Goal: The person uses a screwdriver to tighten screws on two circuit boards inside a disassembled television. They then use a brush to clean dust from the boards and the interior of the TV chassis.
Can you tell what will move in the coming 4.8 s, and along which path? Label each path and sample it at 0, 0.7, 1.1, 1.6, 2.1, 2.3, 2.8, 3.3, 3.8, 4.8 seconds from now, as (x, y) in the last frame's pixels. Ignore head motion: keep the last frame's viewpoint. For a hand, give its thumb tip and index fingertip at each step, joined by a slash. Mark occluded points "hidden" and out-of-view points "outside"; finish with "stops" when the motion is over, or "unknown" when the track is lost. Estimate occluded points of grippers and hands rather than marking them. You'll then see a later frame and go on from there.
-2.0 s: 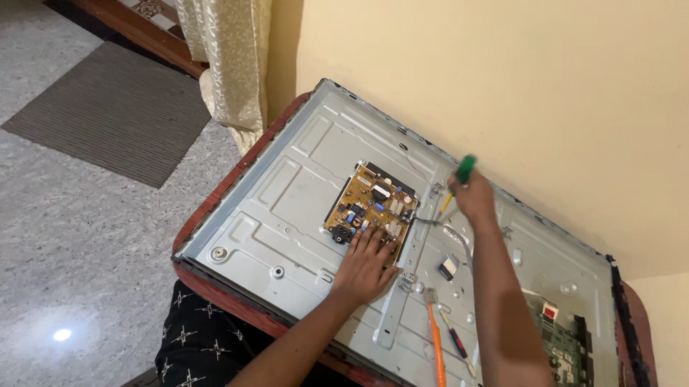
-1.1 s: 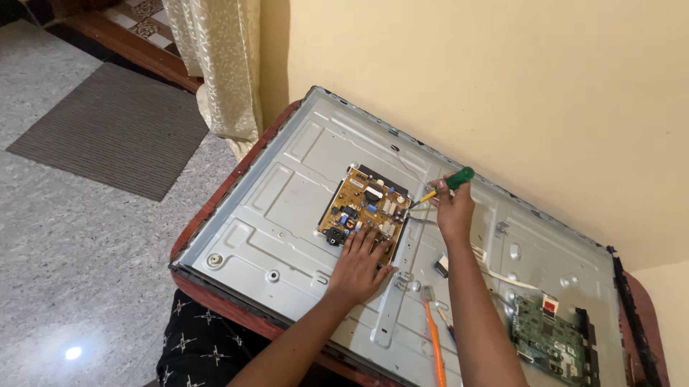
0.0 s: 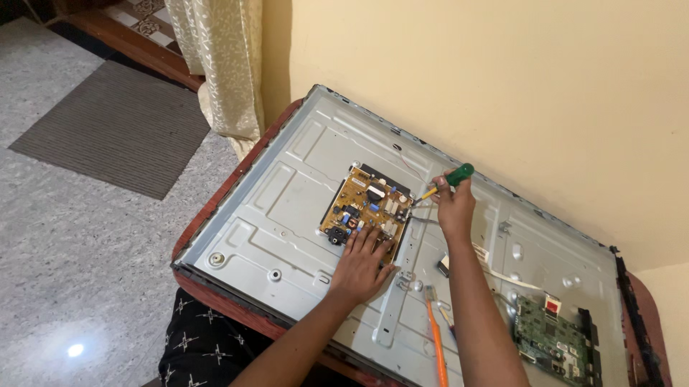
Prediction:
green-handled screwdriver with yellow shaft: (441, 186) (463, 192) (464, 198) (465, 201) (472, 207) (475, 207) (459, 197) (457, 195) (455, 195) (447, 182)
left hand: (395, 264)/(390, 238) (400, 227)/(398, 204) (411, 208)/(413, 191) (404, 208)/(406, 204) (406, 201)/(400, 201) (407, 204)/(402, 201) (411, 204)/(412, 202) stops
right hand: (441, 179)/(447, 174) (471, 185)/(476, 183) (476, 192)/(478, 190) (478, 194)/(479, 192) (485, 201)/(485, 201) (486, 201)/(487, 200) (463, 189)/(466, 186) (460, 188)/(462, 186) (458, 188)/(461, 185) (447, 171)/(467, 162)

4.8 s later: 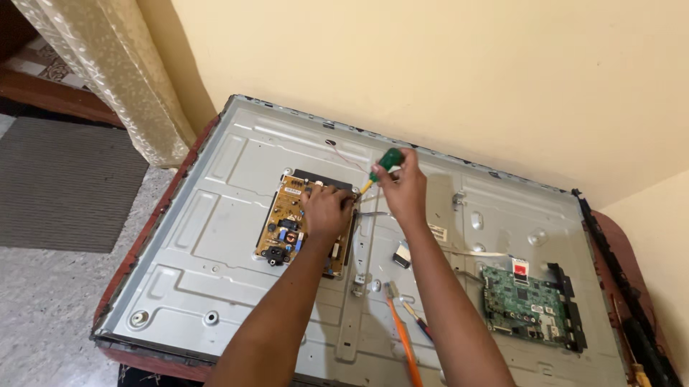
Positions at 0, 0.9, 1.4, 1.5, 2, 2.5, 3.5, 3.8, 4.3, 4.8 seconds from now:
green-handled screwdriver with yellow shaft: (376, 174) (373, 180) (369, 181) (371, 181) (380, 188) (375, 183) (367, 187) (372, 181) stops
left hand: (349, 202)/(349, 198) (345, 288)/(348, 264) (353, 294)/(347, 268) (352, 293)/(346, 269) (351, 294)/(345, 270) (351, 293)/(345, 270) stops
right hand: (373, 163)/(392, 149) (387, 151)/(382, 140) (381, 154)/(376, 148) (375, 158)/(380, 150) (383, 167)/(391, 169) (380, 157)/(376, 157) (369, 151)/(374, 152) (388, 152)/(378, 153) (375, 165)/(384, 149) (374, 158)/(380, 161)

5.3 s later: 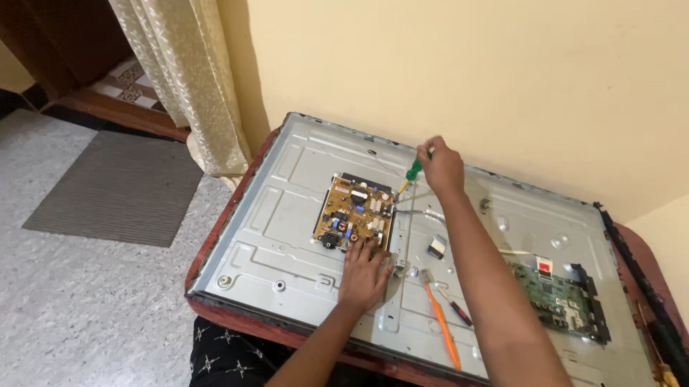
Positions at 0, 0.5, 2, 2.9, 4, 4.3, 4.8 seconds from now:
right hand: (418, 145)/(427, 146) (415, 163)/(433, 165) (404, 167)/(409, 159) (414, 165)/(421, 151) (420, 151)/(411, 149) (415, 153)/(412, 150) (408, 154)/(418, 141)

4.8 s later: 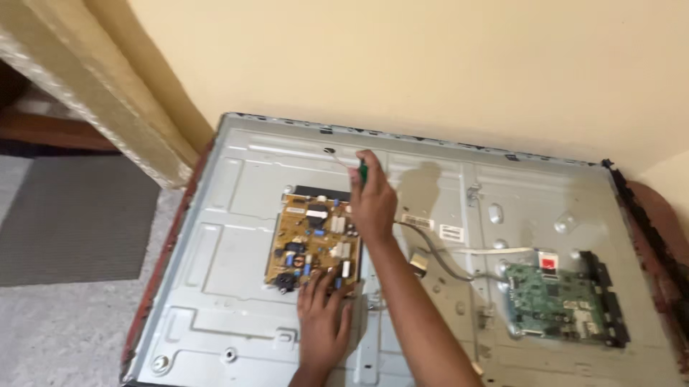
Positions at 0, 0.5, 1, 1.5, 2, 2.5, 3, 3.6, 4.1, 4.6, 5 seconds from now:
green-handled screwdriver with yellow shaft: (363, 175) (600, 292) outside outside outside (626, 270) (589, 278) (579, 272) stops
left hand: (347, 302)/(347, 282) (349, 294)/(339, 278) (368, 325)/(352, 293) (369, 337)/(350, 303) (376, 334)/(358, 301) (394, 321)/(380, 286) (533, 298)/(540, 271) (521, 301)/(527, 273) (519, 301)/(527, 275) (520, 300)/(527, 276) (521, 298)/(532, 279)
right hand: (356, 164)/(365, 146) (664, 324)/(652, 303) outside outside outside (625, 269)/(627, 254) (591, 275)/(593, 255) (573, 273)/(577, 255) (579, 272)/(579, 253) (571, 272)/(576, 254) (569, 269)/(579, 255)

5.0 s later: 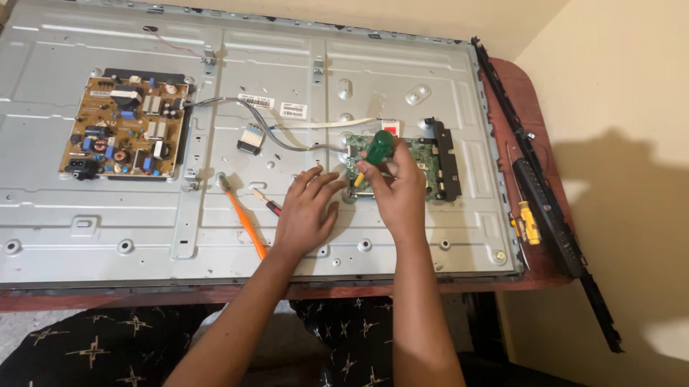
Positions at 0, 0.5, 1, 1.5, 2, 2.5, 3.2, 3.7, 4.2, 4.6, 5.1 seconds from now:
green-handled screwdriver with yellow shaft: (371, 161) (370, 160) (370, 156) (374, 158) (379, 165) (380, 158) (366, 156) (374, 155) (385, 149) (384, 150) (373, 167)
left hand: (335, 206)/(343, 182) (337, 193)/(339, 167) (390, 161)/(389, 133) (393, 163)/(392, 140) (407, 161)/(419, 137) (397, 160)/(400, 130) (391, 157)/(388, 141) (399, 152)/(401, 118) (397, 154)/(411, 112) (397, 158)/(411, 120) (374, 181)/(390, 147)
right hand: (360, 162)/(373, 145) (357, 167)/(370, 141) (363, 176)/(369, 144) (363, 170)/(373, 148) (377, 164)/(383, 149) (374, 161)/(379, 144) (362, 174)/(374, 148) (369, 165)/(376, 154) (370, 165)/(376, 150) (372, 164)/(380, 146) (369, 184)/(373, 159)

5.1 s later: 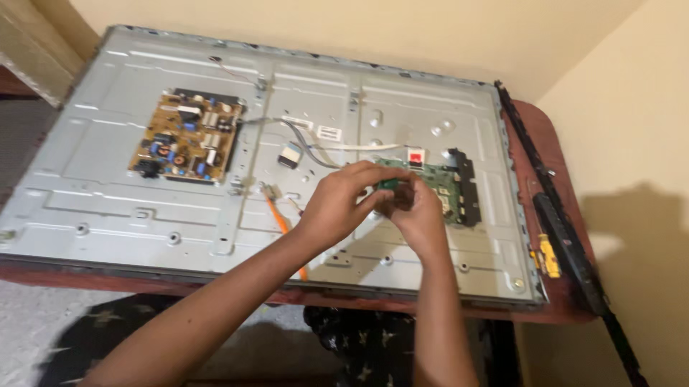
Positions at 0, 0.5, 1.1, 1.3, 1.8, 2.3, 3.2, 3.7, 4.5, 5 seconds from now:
green-handled screwdriver with yellow shaft: (389, 186) (362, 191) (376, 179) (374, 179) (363, 180) (345, 178) (239, 139) (345, 134) (405, 133) (389, 132)
left hand: (389, 196)/(405, 168) (377, 196)/(379, 168) (369, 186)/(379, 157) (374, 187)/(375, 158) (364, 182)/(370, 158) (342, 164)/(351, 147) (207, 108)/(206, 95) (342, 144)/(331, 103) (367, 220)/(364, 187) (373, 135)/(368, 94)
right hand: (383, 202)/(388, 181) (372, 212)/(375, 191) (373, 200)/(374, 188) (370, 204)/(374, 183) (364, 199)/(373, 184) (389, 199)/(384, 185) (321, 211)/(314, 207) (354, 152)/(354, 142) (392, 140)/(390, 140) (383, 147)/(383, 135)

